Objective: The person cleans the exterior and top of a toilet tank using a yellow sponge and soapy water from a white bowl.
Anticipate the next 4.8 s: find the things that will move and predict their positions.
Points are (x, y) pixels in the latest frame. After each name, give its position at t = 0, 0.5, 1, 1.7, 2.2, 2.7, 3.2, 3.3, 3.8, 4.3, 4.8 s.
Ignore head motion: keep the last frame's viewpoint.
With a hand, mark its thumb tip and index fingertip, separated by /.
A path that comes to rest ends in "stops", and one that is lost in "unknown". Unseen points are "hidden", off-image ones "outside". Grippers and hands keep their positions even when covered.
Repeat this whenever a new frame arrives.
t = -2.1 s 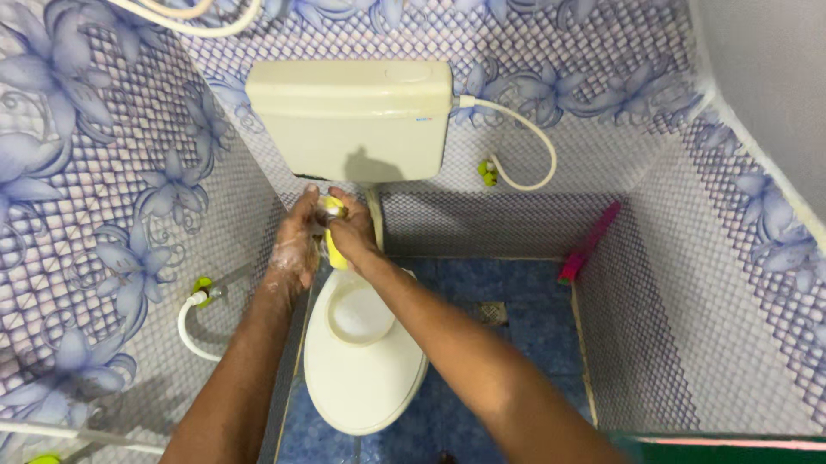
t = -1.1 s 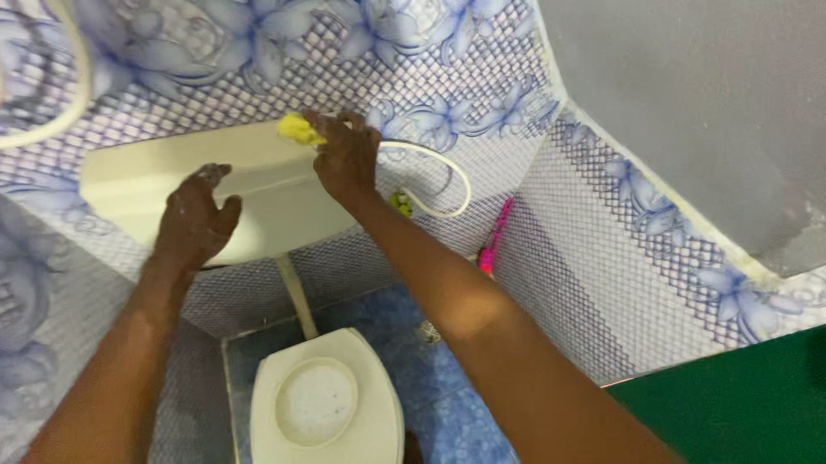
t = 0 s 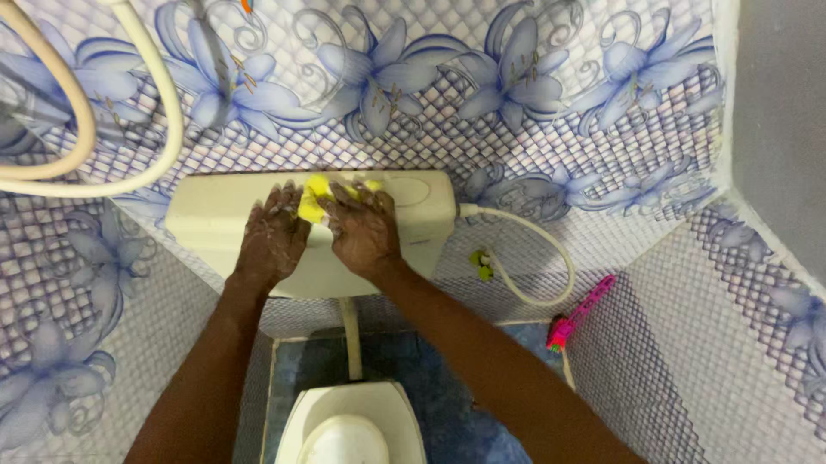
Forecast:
yellow sponge: (325, 195) (418, 188) (423, 205) (426, 196) (452, 176) (451, 220) (446, 202) (447, 189) (441, 241) (426, 245) (350, 255)
left hand: (307, 219)/(296, 186) (312, 220)/(301, 192) (390, 236)/(388, 184) (394, 239)/(384, 176) (392, 240)/(382, 177) (393, 238)/(383, 175) (395, 244)/(390, 180) (395, 244)/(391, 181) (395, 242)/(389, 178) (385, 245)/(384, 185) (379, 221)/(387, 194)
right hand: (354, 217)/(338, 198) (427, 199)/(420, 177) (444, 224)/(441, 203) (438, 210)/(440, 194) (453, 196)/(453, 197) (456, 216)/(457, 211) (454, 204)/(453, 207) (450, 195)/(451, 194) (447, 246)/(454, 235) (431, 246)/(447, 249) (389, 253)/(401, 254)

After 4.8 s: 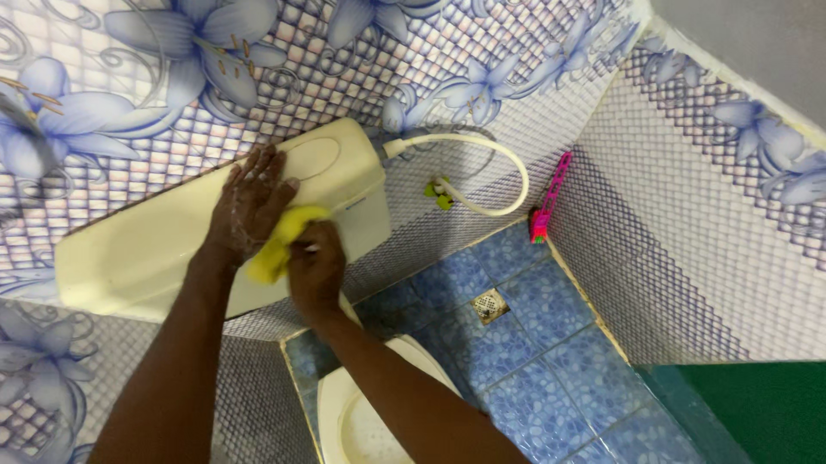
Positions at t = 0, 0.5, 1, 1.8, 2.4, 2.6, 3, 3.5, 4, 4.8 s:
yellow sponge: (283, 242) (353, 194) (325, 210) (297, 154) (264, 171) (241, 187) (228, 183) (223, 176) (131, 206) (172, 189)
left hand: (291, 195)/(289, 162) (276, 192)/(269, 166) (264, 174)/(266, 160) (249, 168)/(255, 162) (154, 180)/(179, 159) (176, 184)/(183, 164) (220, 195)/(217, 169) (189, 221)/(175, 211) (154, 229)/(132, 220) (172, 212)/(165, 202)
right hand: (325, 223)/(337, 218) (351, 198)/(361, 198) (348, 206)/(351, 196) (311, 171)/(287, 155) (276, 190)/(251, 174) (262, 204)/(235, 191) (249, 183)/(228, 150) (229, 193)/(227, 145) (238, 180)/(231, 149) (232, 192)/(222, 151)

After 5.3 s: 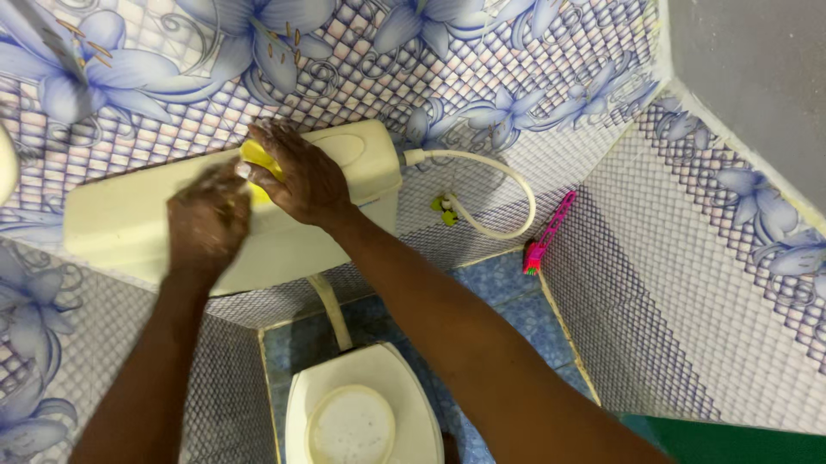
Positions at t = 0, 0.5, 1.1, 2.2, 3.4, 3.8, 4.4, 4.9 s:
yellow sponge: (258, 170) (172, 166) (248, 171) (129, 177) (174, 202) (142, 204) (100, 217) (87, 235)
left hand: (240, 199)/(234, 178) (179, 186)/(169, 171) (236, 194)/(236, 179) (156, 189)/(128, 174) (190, 227)/(165, 202) (171, 223)/(145, 206) (138, 236)/(110, 215) (107, 245)/(68, 235)
right hand: (244, 173)/(254, 124) (242, 174)/(257, 118) (261, 155)/(277, 103) (219, 200)/(234, 159) (187, 197)/(205, 148) (186, 201)/(200, 156) (150, 244)/(155, 198) (146, 249)/(162, 191)

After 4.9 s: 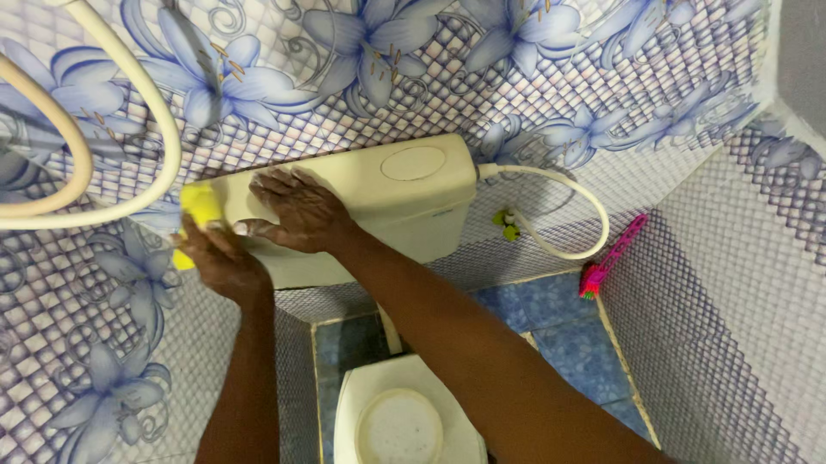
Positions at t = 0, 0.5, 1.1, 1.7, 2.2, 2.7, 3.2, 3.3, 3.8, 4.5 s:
yellow sponge: (196, 218) (231, 212) (173, 236) (229, 237) (191, 230) (293, 178) (342, 147) (302, 167) (265, 185) (427, 174)
left hand: (211, 228)/(181, 216) (262, 235)/(248, 228) (195, 237)/(188, 240) (233, 235)/(225, 239) (224, 225)/(230, 225) (288, 205)/(271, 177) (273, 184)/(270, 166) (262, 182)/(254, 167) (227, 194)/(226, 172) (345, 182)/(353, 160)
right hand: (242, 235)/(256, 183) (243, 232)/(246, 187) (252, 231)/(251, 184) (255, 235)/(256, 192) (259, 229)/(262, 187) (309, 171)/(302, 134) (315, 199)/(313, 164) (311, 199)/(300, 158) (290, 210)/(270, 195) (402, 210)/(399, 186)

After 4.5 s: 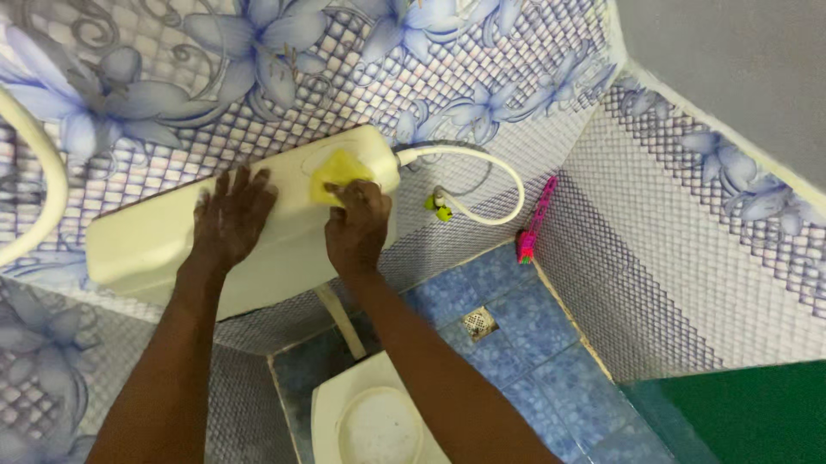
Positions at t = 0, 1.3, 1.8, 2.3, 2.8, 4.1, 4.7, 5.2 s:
yellow sponge: (339, 178) (392, 185) (323, 213) (309, 219) (323, 228) (373, 193) (397, 136) (369, 137)
left hand: (262, 207)/(264, 183) (320, 202)/(323, 176) (309, 194)/(316, 170) (290, 207)/(300, 187) (198, 238)/(186, 208) (302, 210)/(288, 177) (355, 190)/(334, 145) (375, 193)/(345, 132)
right hand: (325, 219)/(314, 196) (371, 194)/(375, 195) (314, 219)/(333, 209) (301, 231)/(312, 223) (316, 234)/(320, 233) (357, 210)/(358, 211) (401, 152)/(404, 141) (383, 155)/(381, 143)

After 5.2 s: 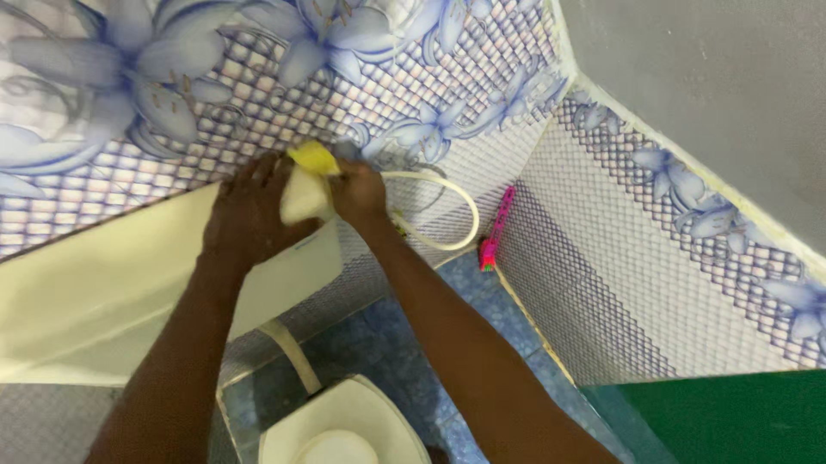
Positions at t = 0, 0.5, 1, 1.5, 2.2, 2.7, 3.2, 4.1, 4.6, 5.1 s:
yellow sponge: (315, 159) (278, 139) (311, 164) (298, 144) (302, 151) (313, 203) (304, 183) (286, 206) (293, 189) (305, 199)
left hand: (317, 223)/(281, 157) (310, 226)/(273, 151) (309, 219)/(276, 147) (312, 222)/(278, 152) (311, 226)/(280, 157) (308, 227)/(274, 156) (311, 229)/(280, 159) (306, 227)/(280, 159) (306, 224)/(278, 157) (291, 212)/(269, 156)
right hand: (331, 178)/(329, 165) (296, 158)/(303, 144) (324, 183)/(319, 174) (309, 168)/(310, 156) (312, 174)/(311, 163) (312, 195)/(317, 172) (312, 186)/(308, 172) (308, 195)/(303, 171) (310, 203)/(307, 175) (315, 226)/(313, 201)

